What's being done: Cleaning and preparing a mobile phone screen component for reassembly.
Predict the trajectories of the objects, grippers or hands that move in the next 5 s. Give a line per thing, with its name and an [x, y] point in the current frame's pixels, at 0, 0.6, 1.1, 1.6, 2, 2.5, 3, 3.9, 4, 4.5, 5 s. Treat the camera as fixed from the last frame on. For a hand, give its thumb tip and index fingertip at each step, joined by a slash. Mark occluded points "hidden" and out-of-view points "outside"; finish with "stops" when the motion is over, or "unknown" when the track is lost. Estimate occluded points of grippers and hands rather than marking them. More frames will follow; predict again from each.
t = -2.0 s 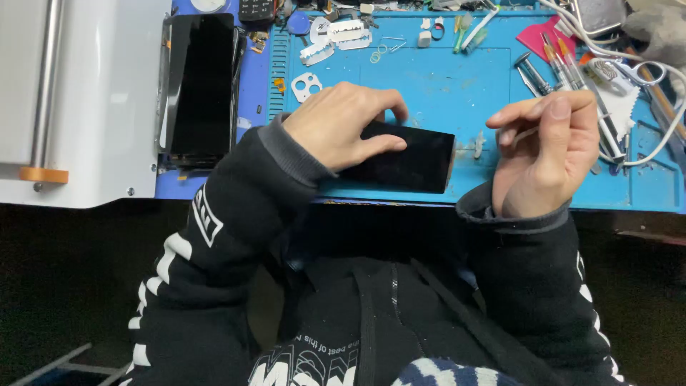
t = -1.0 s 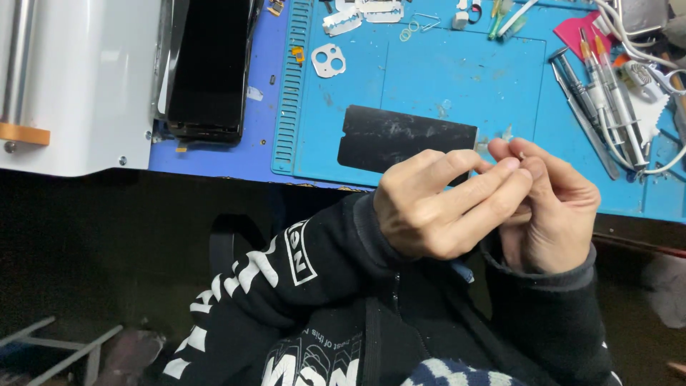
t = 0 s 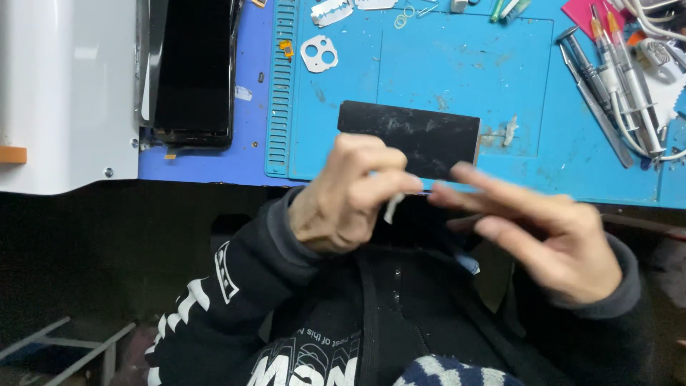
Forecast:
black phone screen panel: [408, 140] [408, 140] [408, 140] [408, 140] [408, 140] [408, 140] [405, 143] [397, 132] [397, 132] [395, 133] [396, 138]
whitish wad of adhesive: [510, 131] [479, 130] [443, 116] [422, 114] [428, 106] [490, 129] [506, 143] [437, 110] [437, 110] [432, 118] [426, 113]
thin whitish strip of adhesive: [393, 206] [404, 137] [431, 143] hidden hidden hidden hidden hidden hidden hidden hidden
left hand: [406, 186]/[413, 172] [387, 126]/[400, 105] [424, 117]/[430, 97] [425, 138]/[421, 83] [420, 126]/[410, 64] [407, 140]/[440, 97] [419, 174]/[410, 100] [415, 171]/[402, 100] [416, 170]/[402, 99] [415, 174]/[405, 98] [412, 177]/[403, 101]
right hand: [484, 227]/[461, 167] [482, 139]/[515, 83] [444, 133]/[454, 92] [436, 119]/[469, 91] [483, 122]/[528, 57] [491, 136]/[503, 109] [504, 158]/[512, 140] [456, 128]/[442, 108] [446, 135]/[441, 109] [448, 149]/[438, 122] [440, 134]/[431, 100]

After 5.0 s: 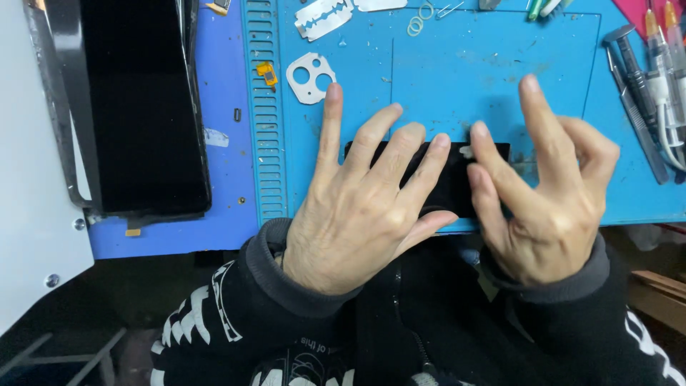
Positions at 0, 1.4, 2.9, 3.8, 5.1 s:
whitish wad of adhesive: [467, 152] [463, 165] [457, 160] [497, 182] [451, 168]
left hand: [446, 227]/[441, 140] [445, 228]/[437, 146] [445, 229]/[434, 145] [441, 227]/[430, 159] [440, 228]/[427, 153]
right hand: [477, 169]/[473, 133] [485, 189]/[476, 163] [473, 191]/[464, 163] [517, 188]/[509, 176] [468, 194]/[460, 163]

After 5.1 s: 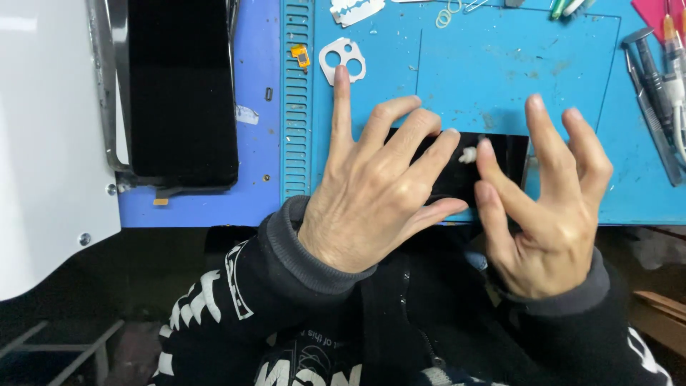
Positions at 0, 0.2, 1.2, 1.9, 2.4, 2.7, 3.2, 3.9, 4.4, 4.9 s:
black phone screen panel: [449, 168] [448, 171] [448, 171] [449, 172] [457, 177] [466, 182] [467, 180] [442, 171] [452, 176] [481, 183]
whitish wad of adhesive: [468, 155] [467, 149] [460, 157] [460, 153] [479, 187] [480, 193] [507, 188] [449, 159] [470, 176] [486, 184]
left hand: [455, 213]/[448, 137] [454, 213]/[450, 138] [453, 214]/[451, 137] [452, 213]/[453, 139] [460, 224]/[468, 115] [441, 226]/[467, 116] [461, 225]/[479, 122] [432, 209]/[423, 143] [439, 224]/[438, 129] [436, 221]/[470, 141]
right hand: [484, 183]/[477, 151] [490, 168]/[479, 138] [483, 183]/[472, 152] [480, 176]/[470, 149] [495, 208]/[511, 192] [486, 197]/[489, 180] [519, 193]/[513, 173] [447, 191]/[450, 139] [490, 207]/[482, 176] [502, 189]/[507, 176]

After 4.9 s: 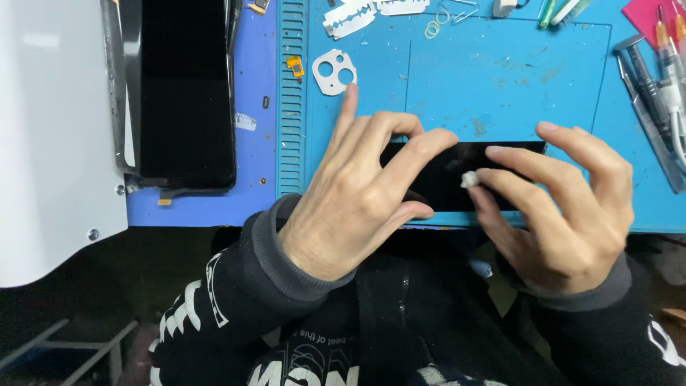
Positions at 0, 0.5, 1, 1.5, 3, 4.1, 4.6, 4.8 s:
black phone screen panel: [463, 177] [486, 167] [485, 162] [476, 155] [478, 159] stops
whitish wad of adhesive: [469, 179] [590, 182] [508, 165] [470, 140] [474, 141] [472, 133] [469, 137] [470, 140]
left hand: [422, 217]/[448, 135] [456, 209]/[486, 149] [460, 199]/[454, 120] [458, 200]/[451, 120] [458, 202]/[456, 124] [458, 203]/[452, 124] stops
right hand: [488, 185]/[490, 171] [591, 195]/[616, 182] [526, 171]/[522, 155] [472, 178]/[474, 128] [488, 186]/[483, 141] [490, 179]/[487, 132] [482, 181]/[483, 140] [485, 185]/[484, 142]

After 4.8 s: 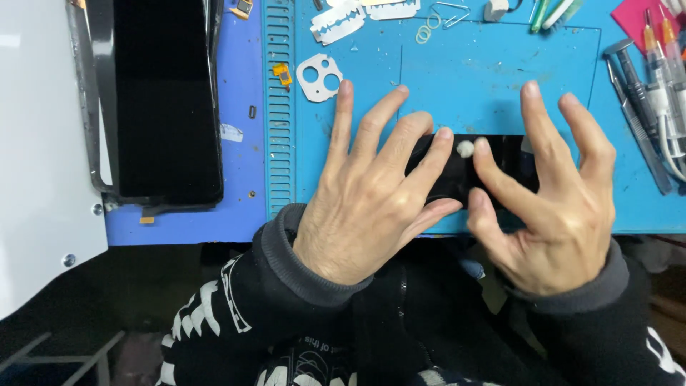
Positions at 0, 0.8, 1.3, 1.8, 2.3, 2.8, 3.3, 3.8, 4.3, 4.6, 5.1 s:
black phone screen panel: [472, 172] [476, 173] [474, 170] [501, 157] [494, 153] [486, 168] [481, 170] stops
whitish wad of adhesive: [465, 149] [459, 167] [471, 154] [498, 150] [492, 134] [483, 160] [488, 172] [475, 152] [471, 146] stops
left hand: [451, 214]/[445, 135] [450, 213]/[447, 138] [449, 212]/[442, 134] [461, 197]/[460, 114] [461, 193]/[460, 111] [454, 201]/[449, 126] [456, 207]/[450, 132] [449, 205]/[452, 129] [452, 209]/[449, 131] stops
right hand: [480, 193]/[479, 150] [469, 178]/[464, 154] [479, 165]/[477, 143] [496, 188]/[502, 150] [480, 178]/[488, 124] [485, 197]/[488, 157] [495, 215]/[498, 175] [467, 192]/[487, 145] [475, 178]/[482, 133] [472, 183]/[481, 136] [475, 186]/[486, 143]

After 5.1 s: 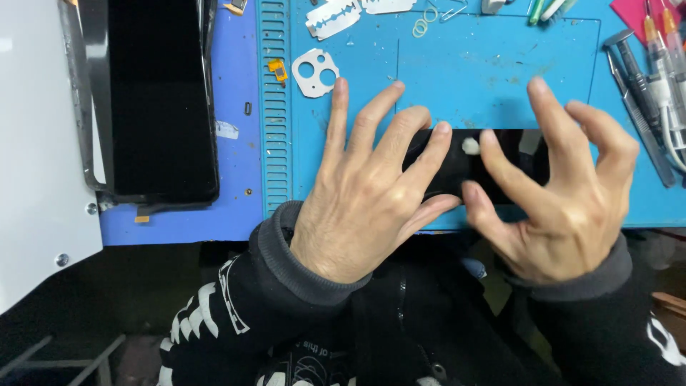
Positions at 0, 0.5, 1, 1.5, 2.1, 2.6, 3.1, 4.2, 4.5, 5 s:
black phone screen panel: [476, 167] [477, 168] [478, 168] [478, 170] [473, 172] [467, 175] [463, 172] [457, 175] [459, 168] [473, 180]
whitish wad of adhesive: [471, 146] [467, 154] [458, 150] [446, 138] [446, 137] [437, 144] [442, 154] [429, 149] [428, 138] hidden
left hand: [453, 210]/[445, 132] [452, 212]/[443, 131] [444, 209]/[443, 129] [447, 205]/[446, 88] [452, 194]/[440, 96] [445, 209]/[437, 101] [443, 205]/[434, 97] [442, 193]/[426, 52] [445, 207]/[419, 41] [435, 211]/[420, 66]
right hand: [474, 186]/[483, 143] [467, 202]/[481, 157] [462, 196]/[472, 149] [453, 178]/[456, 126] [452, 181]/[454, 132] [442, 185]/[445, 140] [453, 200]/[448, 160] [439, 200]/[436, 151] [442, 192]/[442, 143] [423, 184]/[425, 132]

